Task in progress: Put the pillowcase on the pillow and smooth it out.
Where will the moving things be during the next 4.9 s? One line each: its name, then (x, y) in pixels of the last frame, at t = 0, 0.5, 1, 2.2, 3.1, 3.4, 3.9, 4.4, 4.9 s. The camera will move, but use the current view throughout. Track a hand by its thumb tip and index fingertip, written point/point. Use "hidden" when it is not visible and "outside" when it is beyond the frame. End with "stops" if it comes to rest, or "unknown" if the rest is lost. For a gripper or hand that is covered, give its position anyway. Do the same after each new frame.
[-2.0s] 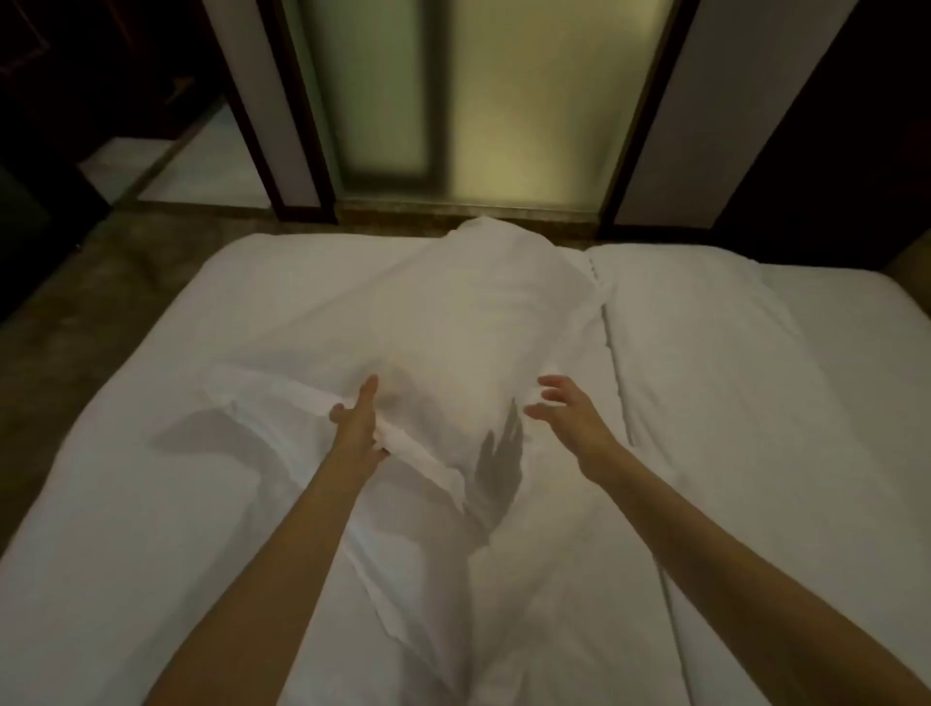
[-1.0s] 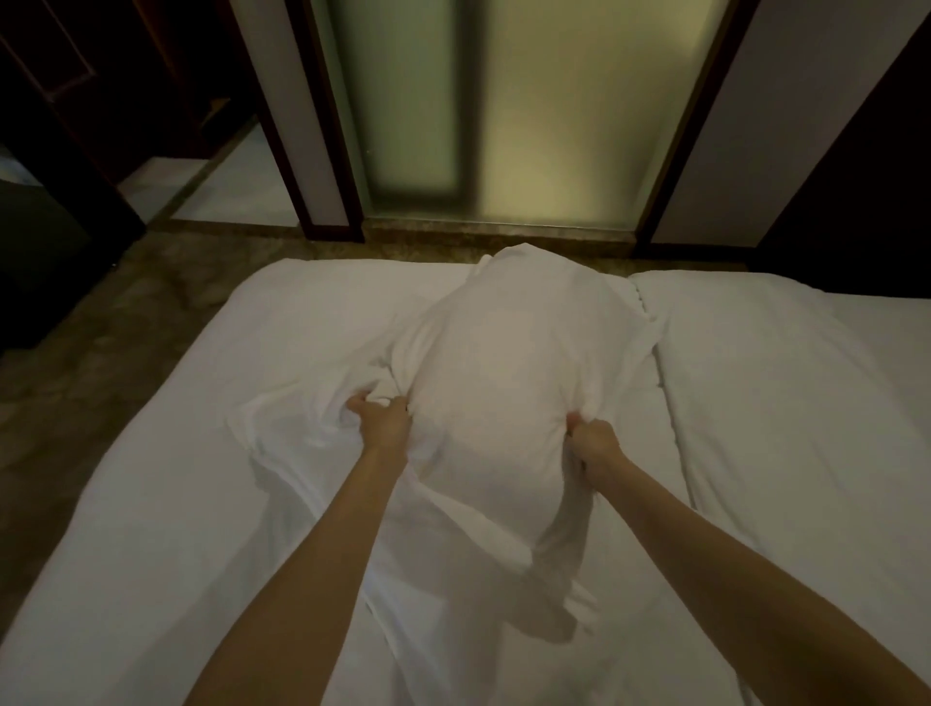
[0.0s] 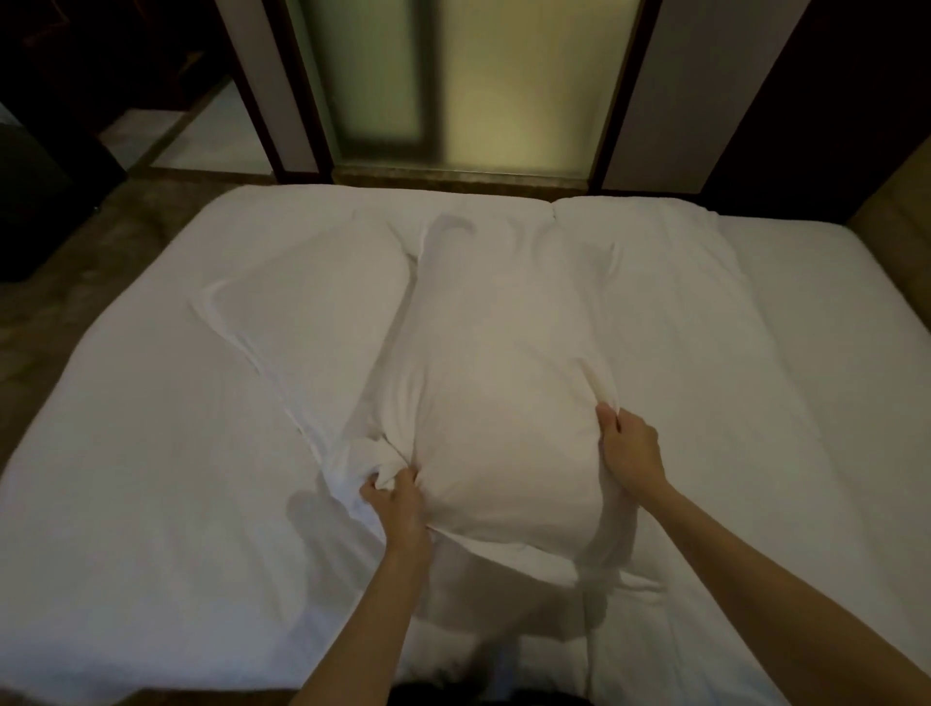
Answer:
plump white pillow: (502, 396) (525, 421) (525, 419) (533, 437) outside outside outside outside outside
left hand: (407, 471)/(382, 464) (427, 508)/(392, 515) (444, 407)/(426, 407) (443, 381)/(460, 395) (840, 414)/(841, 440) (925, 361)/outside outside outside outside/(914, 203)
right hand: (605, 402)/(603, 433) (633, 462)/(632, 485) (629, 457)/(631, 481) (651, 407)/(639, 441) outside outside outside outside outside

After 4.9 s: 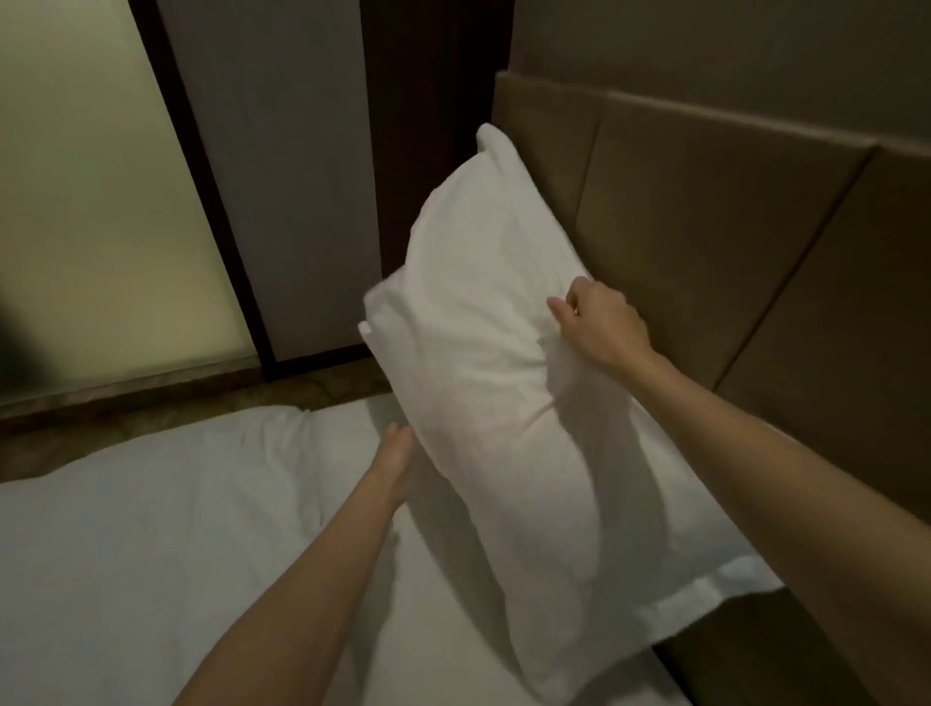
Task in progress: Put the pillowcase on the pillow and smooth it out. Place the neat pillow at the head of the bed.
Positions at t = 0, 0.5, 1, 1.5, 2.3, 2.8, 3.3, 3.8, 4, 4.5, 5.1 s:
plump white pillow: (538, 429) (493, 454) (518, 454) (503, 460) (503, 411) stops
left hand: (415, 424)/(406, 425) (417, 481)/(419, 477) (393, 475)/(404, 472) (425, 495)/(444, 498) outside outside unknown
right hand: (556, 291)/(572, 307) (518, 468)/(563, 425) (630, 387)/(635, 388) (639, 470)/(664, 485) (726, 702)/outside outside unknown

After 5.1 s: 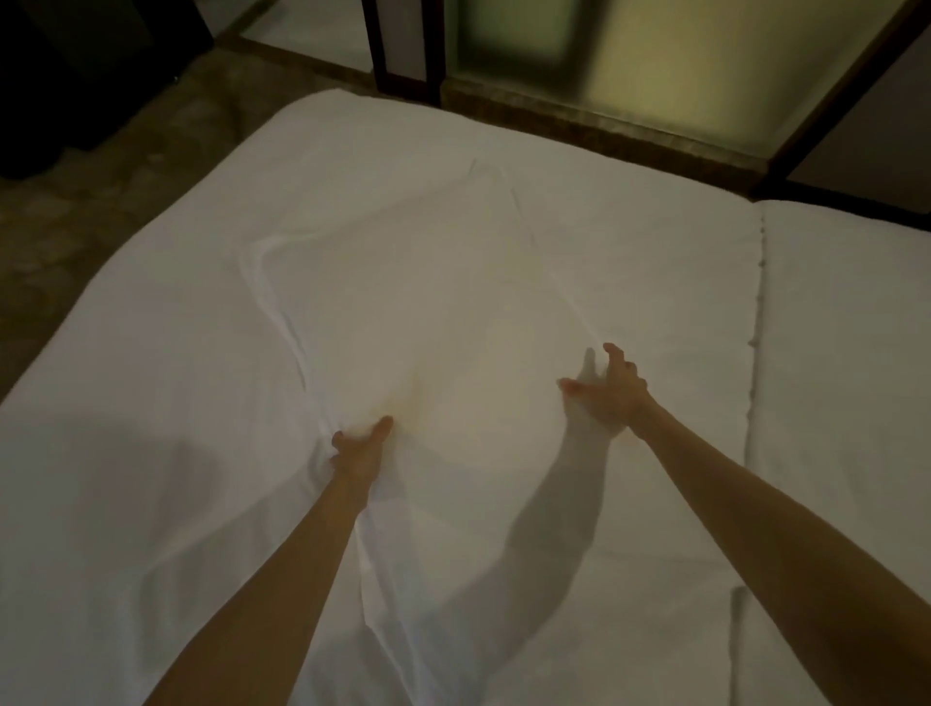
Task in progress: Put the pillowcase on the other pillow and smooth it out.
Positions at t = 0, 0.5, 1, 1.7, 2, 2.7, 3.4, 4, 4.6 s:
flatter white pillow: (465, 408) (474, 416) (518, 466) outside outside outside hidden outside outside
left hand: (388, 416)/(342, 435) (412, 426)/(402, 429) (405, 417)/(392, 405) (814, 648)/(752, 556) outside outside outside outside outside
right hand: (558, 379)/(607, 347) (544, 391)/(589, 379) (645, 355)/(661, 347) outside unknown

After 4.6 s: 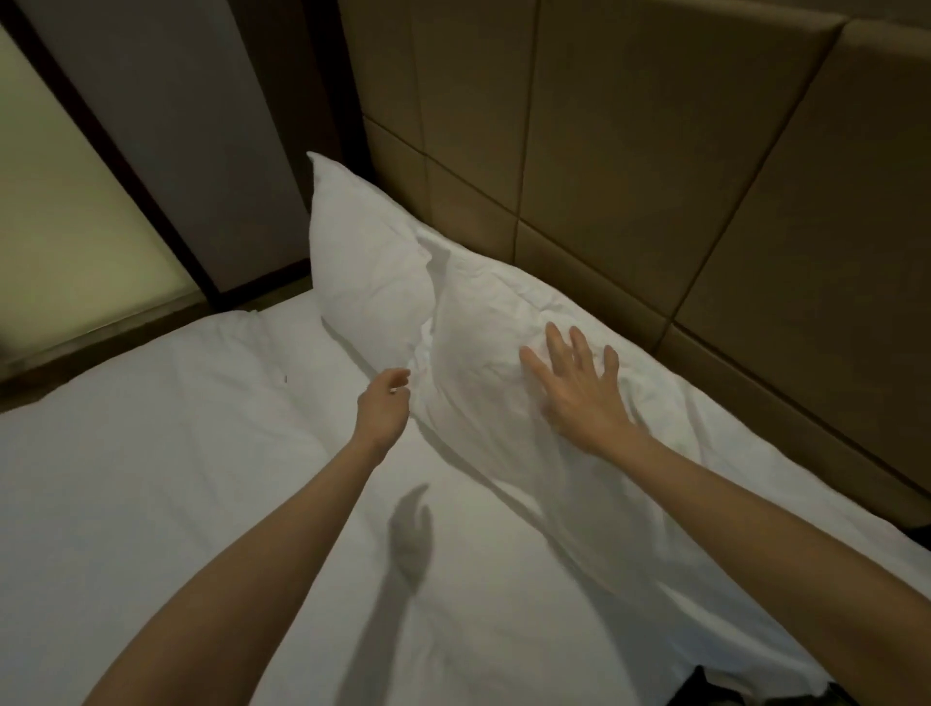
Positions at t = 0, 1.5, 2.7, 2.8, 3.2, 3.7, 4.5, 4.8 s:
plump white pillow: (375, 277) (398, 286) (385, 281) (388, 282) (382, 282) (379, 270) (375, 281) (375, 281)
flatter white pillow: (611, 459) (524, 386) (524, 386) (524, 386) (524, 386) (524, 386) (560, 396) (569, 406)
left hand: (398, 390)/(408, 372) (359, 360)/(362, 356) (336, 313)/(335, 311) (337, 311)/(335, 307) (341, 313)/(335, 305) (330, 303)/(335, 299) (345, 333)/(363, 328) (357, 342)/(373, 339)
right hand: (541, 402)/(528, 343) (427, 307)/(459, 263) (433, 279)/(452, 260) (436, 282)/(457, 266) (426, 210)/(428, 211) (424, 166)/(428, 176) (493, 234)/(504, 229) (514, 275)/(512, 246)

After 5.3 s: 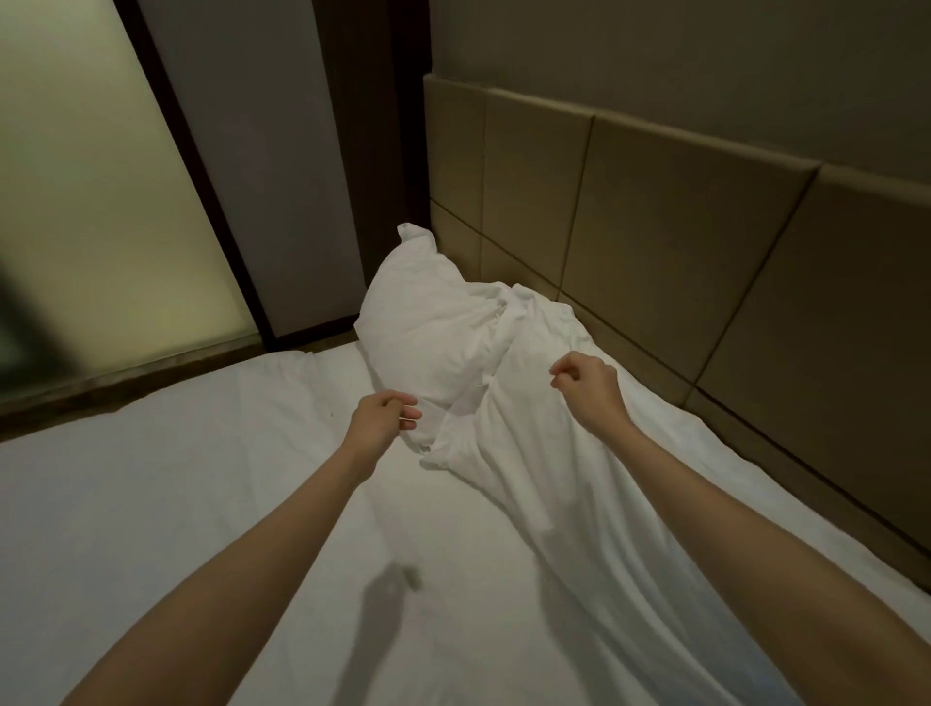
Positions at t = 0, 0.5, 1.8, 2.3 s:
flatter white pillow: (640, 502) (640, 502) (679, 531) (671, 564)
left hand: (391, 407)/(415, 405) (296, 575)/(332, 570) (491, 512)/(511, 511) (492, 532)/(511, 531)
right hand: (567, 376)/(549, 375) (572, 577)/(542, 567) (693, 456)/(708, 456) (698, 503)/(705, 510)

